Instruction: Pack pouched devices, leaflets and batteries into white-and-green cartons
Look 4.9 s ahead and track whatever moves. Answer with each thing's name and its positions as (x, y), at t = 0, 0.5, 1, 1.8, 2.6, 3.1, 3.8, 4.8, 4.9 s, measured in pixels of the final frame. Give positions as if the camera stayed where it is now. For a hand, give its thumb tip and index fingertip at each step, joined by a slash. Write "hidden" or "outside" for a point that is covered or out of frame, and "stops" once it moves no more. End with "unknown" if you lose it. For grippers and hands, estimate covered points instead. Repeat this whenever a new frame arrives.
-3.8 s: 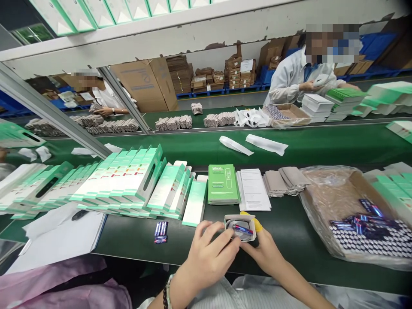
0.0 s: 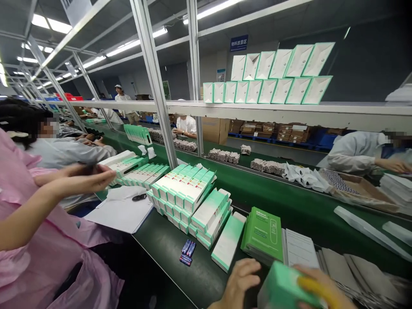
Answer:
white-and-green carton: hidden (301, 198) (301, 193) (370, 210) stops
green leaflet: (265, 233) (265, 233) (265, 233) (252, 294) outside outside outside (262, 290) (272, 300)
white instruction leaflet: (301, 252) (301, 252) (301, 252) (301, 252) (276, 308) outside outside (263, 297) (269, 307)
grey cloth pouch: hidden hidden hidden hidden hidden hidden (368, 273) (273, 283) (278, 291)
left hand: outside/(262, 285) (210, 273)/(216, 283) unknown

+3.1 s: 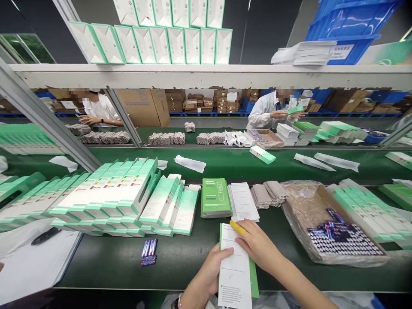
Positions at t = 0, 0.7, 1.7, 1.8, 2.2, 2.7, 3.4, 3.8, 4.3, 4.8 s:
green leaflet: (241, 262) (233, 266) (218, 241) (226, 243) (231, 249) (203, 238) (230, 238) (259, 260) (230, 253) (225, 247)
white instruction leaflet: (235, 266) (228, 262) (220, 244) (225, 247) (227, 253) (196, 237) (222, 240) (251, 263) (224, 255) (214, 248)
grey cloth pouch: hidden (273, 190) (223, 234) (226, 238) (229, 243) (199, 237) (224, 243) (249, 261) (228, 256) hidden
device in white sleeve: (190, 163) (190, 163) (190, 163) (190, 163) (190, 163) (216, 160) (250, 181) (246, 220) (251, 219) (219, 243)
left hand: (236, 252)/(235, 243) (224, 255)/(230, 251) (216, 228)/(220, 227) (217, 229)/(222, 228) (225, 234)/(226, 229) (192, 229)/(195, 226) (221, 239)/(224, 224) (249, 263)/(264, 252) (225, 248)/(225, 238) unknown
right hand: (238, 237)/(230, 227) (278, 193)/(279, 194) (228, 250)/(219, 237) (231, 240)/(222, 225) (223, 233)/(213, 214) (211, 159)/(212, 154) (255, 154)/(259, 157) (239, 197)/(240, 197) (254, 207)/(251, 195) (223, 232)/(224, 209)

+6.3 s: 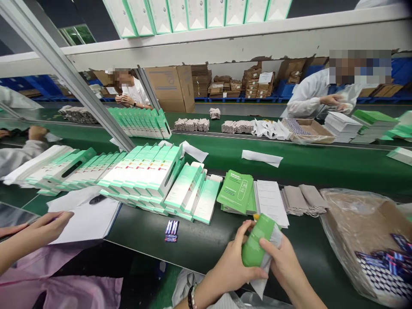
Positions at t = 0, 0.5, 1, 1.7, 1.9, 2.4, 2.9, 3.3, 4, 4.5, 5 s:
green leaflet: (258, 241) (259, 236) (258, 238) (265, 238) (270, 240) (305, 229) (285, 215) (267, 227) hidden hidden hidden
white instruction leaflet: (250, 268) (246, 260) (243, 263) (247, 262) (249, 268) (278, 250) (261, 230) hidden hidden hidden hidden
device in white sleeve: (268, 256) (266, 252) (265, 259) (270, 261) (277, 263) (308, 259) (286, 235) (282, 231) hidden hidden hidden
white-and-green carton: (169, 169) (169, 169) (169, 169) (175, 163) (232, 195) (237, 229) (236, 240) (247, 241) (245, 238) (247, 240) (247, 241)
left hand: (271, 282)/(249, 222) (235, 257)/(243, 231) (234, 263)/(241, 232) (170, 177)/(167, 160) (209, 223)/(210, 200) (234, 248)/(227, 219) (241, 248)/(237, 225) (260, 263)/(244, 228) (257, 250)/(250, 230) (261, 249)/(253, 232) (259, 253)/(251, 229)
right hand: (262, 234)/(257, 218) (261, 225)/(261, 214) (263, 224)/(261, 215) (271, 225)/(268, 213) (275, 227)/(271, 212) (308, 221)/(303, 208) (292, 209)/(290, 199) (262, 239)/(257, 212) (260, 254)/(250, 244) (252, 262)/(239, 250) (375, 247)/(378, 251)

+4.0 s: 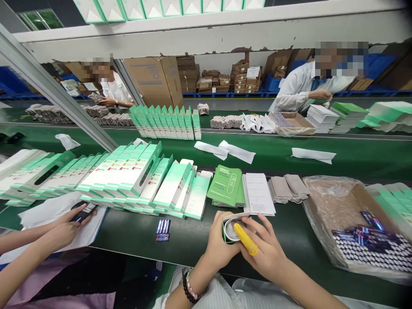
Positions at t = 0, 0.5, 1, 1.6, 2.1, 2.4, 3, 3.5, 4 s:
white-and-green carton: (234, 230) (237, 231) (238, 232) (238, 230) (244, 231) (247, 230) (252, 234) stops
left hand: (245, 240)/(237, 221) (247, 239)/(240, 223) (246, 243)/(239, 221) (247, 243)/(239, 220) (256, 241)/(249, 218) (244, 250)/(242, 216) (252, 256)/(250, 241) (249, 243)/(248, 239) (247, 244)/(246, 242)
right hand: (246, 243)/(237, 235) (238, 252)/(226, 242) (347, 225)/(350, 228) (332, 222)/(345, 231) (249, 238)/(247, 239) (266, 230)/(271, 212) (265, 226)/(253, 222) (258, 239)/(254, 229) (257, 242)/(252, 229)

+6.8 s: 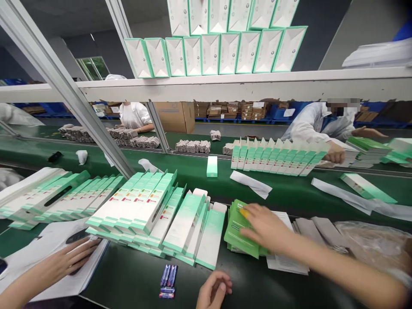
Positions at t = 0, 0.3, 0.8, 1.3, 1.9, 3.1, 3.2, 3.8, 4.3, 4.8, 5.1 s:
green leaflet: (242, 228) (249, 287) outside outside outside outside outside outside outside outside outside
white instruction leaflet: (285, 244) (285, 244) (288, 241) outside outside outside outside outside outside outside outside
grey cloth pouch: hidden hidden hidden hidden (338, 236) outside outside outside outside outside outside
device in white sleeve: (251, 184) (251, 184) (251, 184) (251, 184) (251, 184) (251, 184) (251, 184) (326, 193) (339, 190) (335, 298) (298, 274)
left hand: (226, 278)/(232, 280) (230, 278)/(256, 294) outside outside/(295, 304) outside/(294, 299) (314, 290)/(313, 289) (317, 292)/(314, 288) (308, 307)/(295, 289) outside/(282, 289) outside outside
right hand: (241, 229)/(239, 215) outside (304, 273)/(297, 267) outside (336, 238)/(320, 224) (322, 299)/(316, 291) (316, 291)/(309, 272) (311, 193)/(309, 182) (343, 164)/(340, 170) (338, 254)/(339, 253) (326, 278)/(308, 251)

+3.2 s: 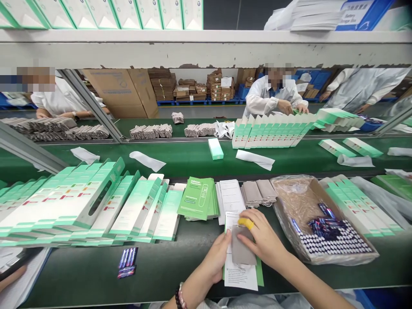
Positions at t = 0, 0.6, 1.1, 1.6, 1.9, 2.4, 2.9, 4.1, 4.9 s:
green leaflet: (246, 255) (236, 253) (226, 256) (266, 282) (239, 262) (227, 253) (216, 246) (213, 255) (220, 223)
white instruction leaflet: (240, 251) (231, 255) (220, 255) (257, 286) (234, 269) (204, 256) hidden (198, 293) hidden
grey cloth pouch: (243, 245) (233, 249) (224, 257) (255, 280) (236, 267) hidden hidden hidden hidden
device in white sleeve: (255, 160) (263, 158) (267, 153) (252, 247) (226, 235) (209, 255) (205, 248) (210, 262) (215, 242)
white-and-green carton: (169, 213) (169, 213) (169, 213) (169, 213) (169, 213) (169, 213) (169, 213) (175, 243) (198, 266)
left hand: (236, 231)/(241, 230) (232, 244)/(230, 235) (220, 251)/(220, 238) (245, 287)/(263, 265) (227, 276)/(244, 253) (208, 236)/(211, 225) (220, 248)/(209, 217) (172, 269)/(160, 241) (177, 299)/(187, 256)
right hand: (240, 231)/(237, 220) (250, 160)/(249, 152) (266, 131)/(265, 136) (241, 200)/(245, 199) (234, 220)/(230, 204) (217, 232)/(217, 212) (216, 236)/(217, 216) (216, 240)/(218, 221) (223, 215)/(226, 204)

